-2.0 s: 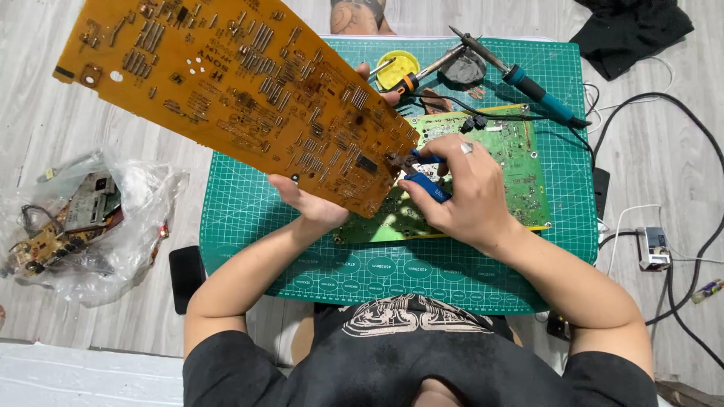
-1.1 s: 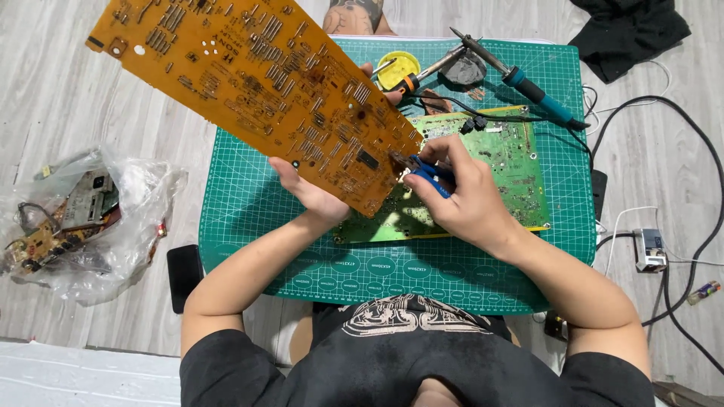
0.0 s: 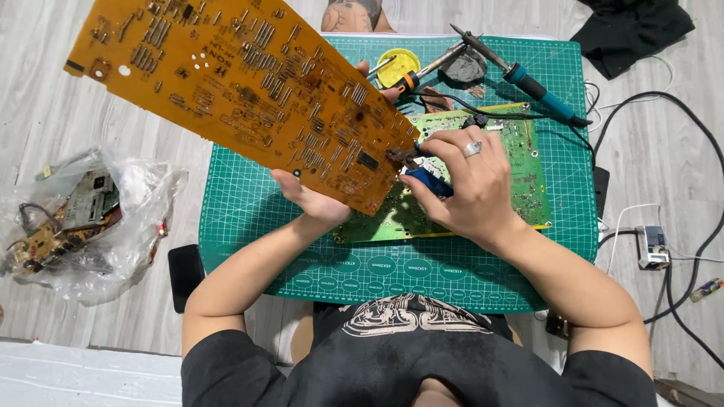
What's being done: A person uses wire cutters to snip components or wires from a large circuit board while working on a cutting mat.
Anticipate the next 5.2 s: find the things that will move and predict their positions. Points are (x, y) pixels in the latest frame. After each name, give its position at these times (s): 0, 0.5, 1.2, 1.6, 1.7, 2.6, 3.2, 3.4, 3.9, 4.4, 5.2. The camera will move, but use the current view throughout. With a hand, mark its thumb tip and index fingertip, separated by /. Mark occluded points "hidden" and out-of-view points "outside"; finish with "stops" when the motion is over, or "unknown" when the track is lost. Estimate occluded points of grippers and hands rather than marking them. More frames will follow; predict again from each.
large orange circuit board: (251, 84) (240, 79) (248, 74) (255, 81) (256, 87) (248, 82) (251, 89) (245, 82) (246, 108) (250, 99) (246, 100)
left hand: (276, 170)/(320, 79) (267, 170)/(306, 75) (265, 153)/(308, 71) (283, 171)/(324, 80) (288, 177)/(325, 83) (276, 170)/(319, 80) (283, 182)/(324, 81) (271, 169)/(314, 78) (286, 198)/(313, 91) (285, 187)/(319, 83) (282, 189)/(319, 84)

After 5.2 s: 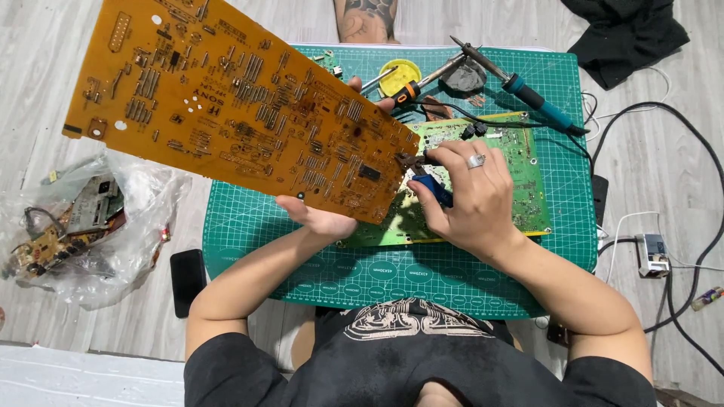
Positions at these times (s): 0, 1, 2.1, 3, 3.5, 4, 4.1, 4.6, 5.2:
large orange circuit board: (247, 111) (246, 116) (260, 75) (249, 68) (242, 87) (245, 96) (249, 98) (274, 96) (257, 88)
blue-handled wire cutters: (427, 174) (425, 179) (427, 176) (412, 201) (406, 198) (402, 198) (402, 198) (427, 163) (423, 175)
left hand: (282, 198)/(319, 93) (287, 208)/(323, 94) (270, 162)/(323, 83) (243, 143)/(313, 70) (253, 171)/(309, 84) (272, 183)/(317, 96) (280, 189)/(321, 99) (266, 150)/(323, 80) (272, 166)/(319, 84)
right hand: (415, 177)/(431, 150) (411, 180)/(431, 155) (413, 184)/(418, 165) (421, 169)/(396, 186) (417, 174)/(411, 185) (412, 178)/(409, 187) (413, 181)/(410, 189) (423, 174)/(432, 168) (411, 181)/(433, 164)

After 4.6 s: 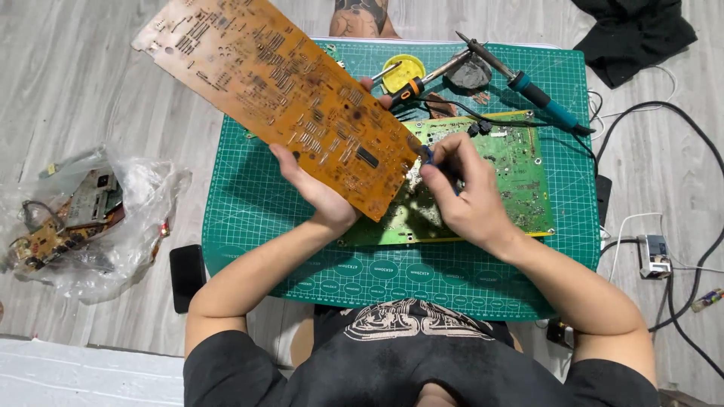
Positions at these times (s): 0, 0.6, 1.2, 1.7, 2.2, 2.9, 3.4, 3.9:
large orange circuit board: (281, 90) (265, 82) (262, 82) (270, 65) (257, 81) (249, 81) (252, 76) (249, 95)
blue-handled wire cutters: (430, 159) (425, 171) (427, 174) (436, 169) (424, 174) (430, 172) (417, 183) (415, 187)
left hand: (272, 144)/(329, 76) (277, 159)/(325, 80) (280, 166)/(334, 82) (269, 131)/(334, 65) (276, 159)/(328, 76) (265, 162)/(324, 77) (264, 155)/(316, 72) (282, 181)/(317, 85)
right hand: (426, 170)/(435, 164) (414, 177)/(436, 160) (415, 182)/(439, 158) (421, 177)/(448, 147) (410, 176)/(435, 151) (428, 177)/(433, 169) (407, 187)/(425, 160) (402, 186)/(426, 166)

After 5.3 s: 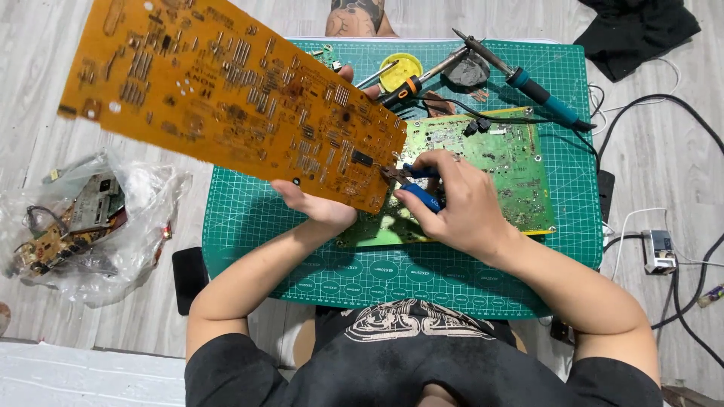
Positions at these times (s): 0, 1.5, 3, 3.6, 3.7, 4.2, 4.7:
large orange circuit board: (240, 90) (322, 63) (269, 72) (279, 68) (276, 75) (266, 81) (265, 80)
left hand: (278, 181)/(309, 86) (299, 119)/(375, 73) (280, 153)/(334, 75) (283, 144)/(337, 72) (288, 156)/(338, 79) (284, 164)/(333, 80) (282, 158)/(329, 77)
right hand: (404, 191)/(420, 161) (419, 183)/(444, 179) (412, 192)/(433, 216) (408, 191)/(441, 195) (405, 189)/(438, 193) (410, 196)/(423, 195) (407, 187)/(431, 187)

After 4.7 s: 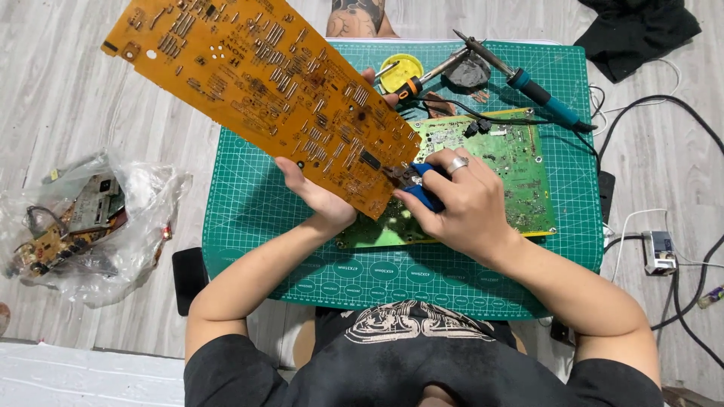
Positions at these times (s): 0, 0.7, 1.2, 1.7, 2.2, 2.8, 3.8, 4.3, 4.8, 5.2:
large orange circuit board: (265, 81) (263, 85) (263, 85) (265, 81) (261, 73) (304, 59) (334, 66) (338, 67) (349, 72) (351, 74)
blue-handled wire cutters: (416, 183) (415, 186) (420, 182) (421, 183) (439, 157) (446, 149) (455, 141) (456, 139) (464, 132) (462, 130)
left hand: (281, 158)/(327, 80) (285, 163)/(327, 84) (284, 166)/(325, 85) (283, 160)/(325, 81) (275, 150)/(318, 75) (273, 109)/(352, 61) (303, 116)/(373, 76) (309, 120)/(379, 79) (320, 129)/(389, 90) (321, 123)/(390, 86)
right hand: (403, 189)/(427, 188) (401, 188)/(430, 193) (401, 185)/(433, 187) (408, 188)/(433, 190) (419, 168)/(456, 166) (430, 156)/(466, 153) (432, 146)/(464, 146) (435, 145)/(465, 145) (440, 138)/(470, 140) (440, 133)/(469, 129)

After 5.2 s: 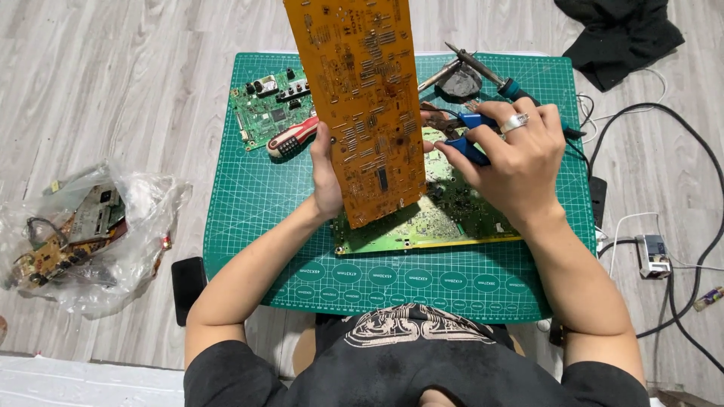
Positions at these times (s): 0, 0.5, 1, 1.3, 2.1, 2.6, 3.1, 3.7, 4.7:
large orange circuit board: (358, 77) (355, 78) (361, 81) (364, 83) (369, 82) (371, 81) (381, 80) (396, 84) (383, 79)
blue-handled wire cutters: (464, 135) (463, 136) (458, 140) (452, 150) (456, 149) (449, 154) (457, 145) (448, 154) (454, 145)
left hand: (328, 125)/(395, 90) (325, 123)/(395, 93) (330, 125)/(398, 98) (336, 136)/(401, 99) (337, 136)/(404, 101) (343, 134)/(400, 97) (345, 138)/(397, 109) (359, 153)/(406, 124) (349, 125)/(402, 106)
right hand: (442, 137)/(471, 134) (441, 136)/(472, 139) (436, 145)/(464, 147) (436, 152)/(460, 150) (440, 149)/(467, 150) (432, 152)/(466, 160) (437, 149)/(467, 150) (430, 147)/(471, 160) (434, 148)/(473, 161)

